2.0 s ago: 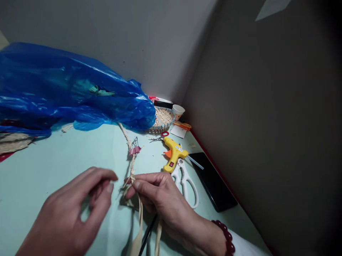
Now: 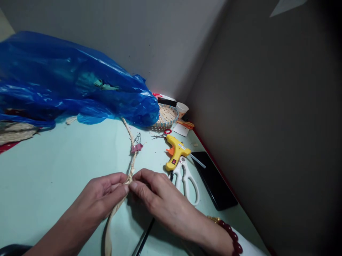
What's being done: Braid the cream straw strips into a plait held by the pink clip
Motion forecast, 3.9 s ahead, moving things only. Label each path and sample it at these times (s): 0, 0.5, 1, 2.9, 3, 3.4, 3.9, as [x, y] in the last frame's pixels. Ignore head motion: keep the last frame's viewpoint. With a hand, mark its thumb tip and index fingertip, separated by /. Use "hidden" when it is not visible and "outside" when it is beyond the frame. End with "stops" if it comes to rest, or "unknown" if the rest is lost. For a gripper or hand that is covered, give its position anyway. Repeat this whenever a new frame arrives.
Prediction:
left hand: [142, 195]/[132, 191] [127, 184]/[117, 209] [126, 205]/[136, 209] unknown
right hand: [133, 181]/[131, 194] [136, 184]/[139, 200] [134, 184]/[146, 200] [130, 195]/[128, 191] [136, 192]/[135, 185] [142, 193]/[144, 201] [142, 179]/[138, 182]

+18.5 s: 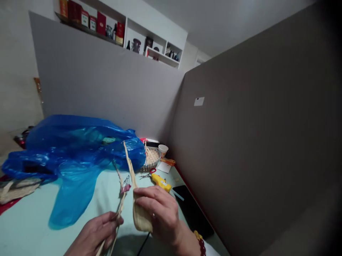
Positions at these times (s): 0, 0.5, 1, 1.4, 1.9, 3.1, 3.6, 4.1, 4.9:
wide cream straw strip: [137, 198] [154, 206] [124, 240] [127, 239] [124, 243] [119, 252] [117, 246] [125, 247] [139, 250]
thin cream straw offcut: hidden hidden hidden hidden hidden hidden hidden [171, 170] [175, 193]
left hand: [124, 216]/[124, 223] [121, 213]/[119, 228] [128, 220]/[120, 226] [125, 221]/[122, 220] [126, 225]/[124, 225] [124, 225]/[118, 232] [128, 220]/[115, 233] unknown
right hand: [141, 207]/[134, 203] [151, 188]/[155, 198] [121, 226]/[130, 234] [124, 214]/[128, 230] [122, 221]/[127, 225] [117, 224]/[120, 227] unknown

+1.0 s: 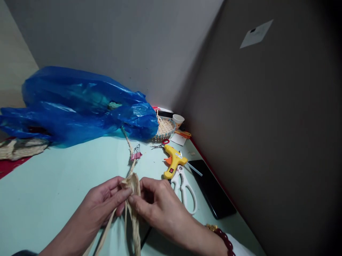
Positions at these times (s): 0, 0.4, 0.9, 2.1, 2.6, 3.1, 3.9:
cream straw plait: [130, 174] [129, 175] [131, 176] [131, 178] [128, 181] [130, 180] [132, 179]
wide cream straw strip: [134, 212] [137, 212] [134, 215] [128, 225] [127, 216] [135, 219] [151, 226]
thin cream straw offcut: hidden hidden hidden hidden hidden [191, 143] [194, 168]
left hand: [138, 192]/[130, 195] [134, 194]/[132, 190] [136, 197]/[135, 194] [134, 195]/[128, 200] [138, 192]/[125, 202] unknown
right hand: [130, 198]/[141, 207] [133, 187]/[138, 203] [130, 193]/[137, 198] [124, 199]/[128, 201] unknown

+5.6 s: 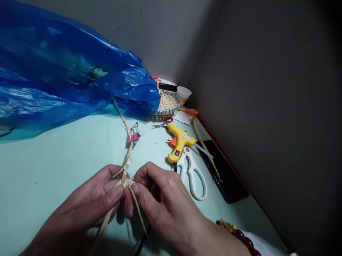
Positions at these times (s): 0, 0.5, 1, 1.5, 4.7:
left hand: [132, 181]/[131, 182] [130, 182]/[125, 175] [127, 184]/[129, 192] [127, 185]/[126, 191] unknown
right hand: [132, 185]/[137, 196] [122, 196]/[130, 200] [139, 197]/[136, 207] [130, 208]/[123, 203] [127, 198]/[131, 207]

